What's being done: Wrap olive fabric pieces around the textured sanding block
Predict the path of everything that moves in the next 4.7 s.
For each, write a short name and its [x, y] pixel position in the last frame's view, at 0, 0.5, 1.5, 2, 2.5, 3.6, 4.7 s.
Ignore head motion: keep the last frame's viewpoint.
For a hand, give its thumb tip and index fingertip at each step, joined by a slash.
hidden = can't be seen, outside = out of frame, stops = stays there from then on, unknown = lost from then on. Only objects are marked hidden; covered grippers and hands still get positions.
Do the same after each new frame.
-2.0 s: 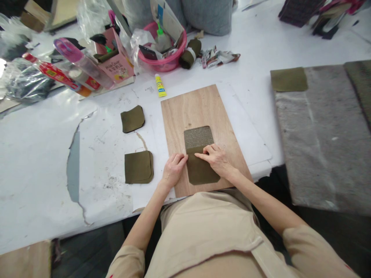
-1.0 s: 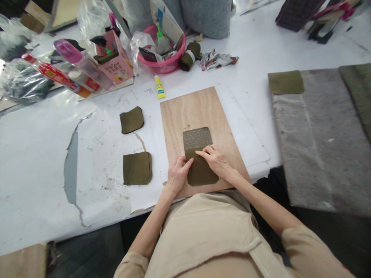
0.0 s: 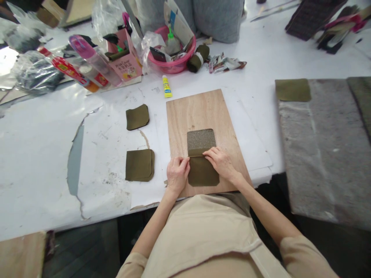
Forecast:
olive fabric piece with rounded corners: [203, 171] [204, 176] [200, 178] stops
right hand: [207, 157]/[203, 157] [216, 163]/[214, 163] [198, 155]/[199, 158] [195, 157]/[196, 159] [195, 156]/[196, 159] [197, 160]/[197, 160] [197, 160]/[198, 159]

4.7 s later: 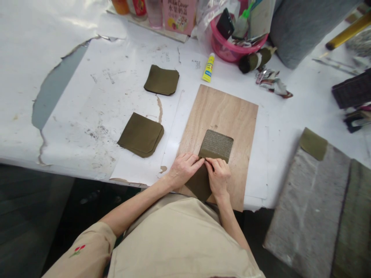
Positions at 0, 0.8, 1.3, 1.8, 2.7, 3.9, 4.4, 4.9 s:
right hand: [207, 162]/[206, 161] [209, 165]/[205, 161] [209, 165]/[205, 161] [209, 164]/[205, 161] [209, 164]/[205, 161] [212, 167]/[208, 163] stops

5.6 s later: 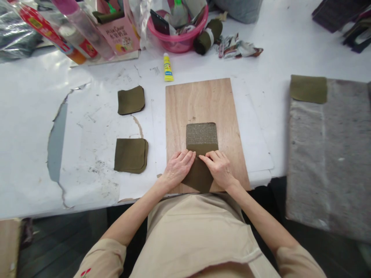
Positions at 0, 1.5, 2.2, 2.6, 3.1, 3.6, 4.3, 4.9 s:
olive fabric piece with rounded corners: [198, 174] [201, 175] [203, 176] stops
left hand: [188, 162]/[194, 154] [194, 163]/[203, 156] [198, 165]/[209, 159] [201, 166]/[210, 160] [203, 166]/[212, 160] [204, 167]/[214, 162] stops
right hand: [205, 160]/[201, 157] [215, 164]/[209, 161] [218, 166]/[213, 161] [219, 166]/[215, 163] [220, 166]/[215, 164] [220, 167]/[218, 163] [220, 167]/[217, 165] [224, 169]/[218, 165]

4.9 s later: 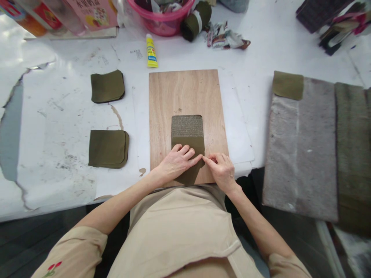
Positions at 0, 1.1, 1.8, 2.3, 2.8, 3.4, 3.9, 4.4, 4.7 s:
olive fabric piece with rounded corners: [189, 171] [185, 165] [183, 165] [189, 169] [114, 145] [111, 148] stops
olive fabric piece with clipped corners: [191, 142] [191, 142] [191, 142] [191, 142] [187, 153] stops
left hand: [191, 160]/[200, 156] [171, 152]/[176, 146] [168, 150]/[171, 145] [187, 156]/[183, 157] [90, 143]/[94, 138] [95, 147]/[95, 142] [173, 145]/[176, 142] [174, 141]/[173, 142] [174, 141]/[179, 135]
right hand: [209, 161]/[203, 158] [210, 161]/[204, 158] [194, 155]/[197, 158] [196, 157]/[198, 155] [192, 153]/[194, 149] [190, 150]/[188, 148] [187, 143]/[186, 139] stops

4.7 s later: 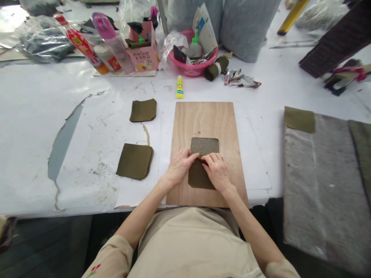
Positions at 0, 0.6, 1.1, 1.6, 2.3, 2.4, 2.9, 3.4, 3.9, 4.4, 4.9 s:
left hand: [192, 160]/[197, 155] [194, 160]/[195, 160] [193, 161]/[194, 162] [192, 162]/[193, 161] [193, 159]/[194, 160] [193, 159]/[194, 160] [192, 159]/[194, 158] [190, 162]/[192, 161] [190, 163]/[195, 159] stops

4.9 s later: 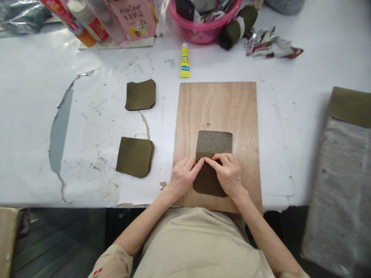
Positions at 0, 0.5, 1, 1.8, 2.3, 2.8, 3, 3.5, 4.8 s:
olive fabric piece with clipped corners: [209, 177] [209, 177] [209, 178] [208, 177] [210, 176] [214, 177] [214, 177] [216, 177] [218, 176]
left hand: [198, 167]/[204, 159] [198, 166]/[204, 157] [197, 166]/[203, 157] [195, 166]/[200, 157] [197, 168]/[204, 159] [198, 167]/[205, 159] [198, 168]/[206, 159] [200, 169]/[209, 159] [206, 167]/[220, 160]
right hand: [213, 162]/[205, 159] [213, 163]/[205, 160] [213, 162]/[205, 159] [212, 163]/[206, 159] [213, 162]/[206, 159] [221, 162]/[214, 161] [220, 163]/[214, 161] [226, 164]/[219, 161] [236, 166]/[229, 163]

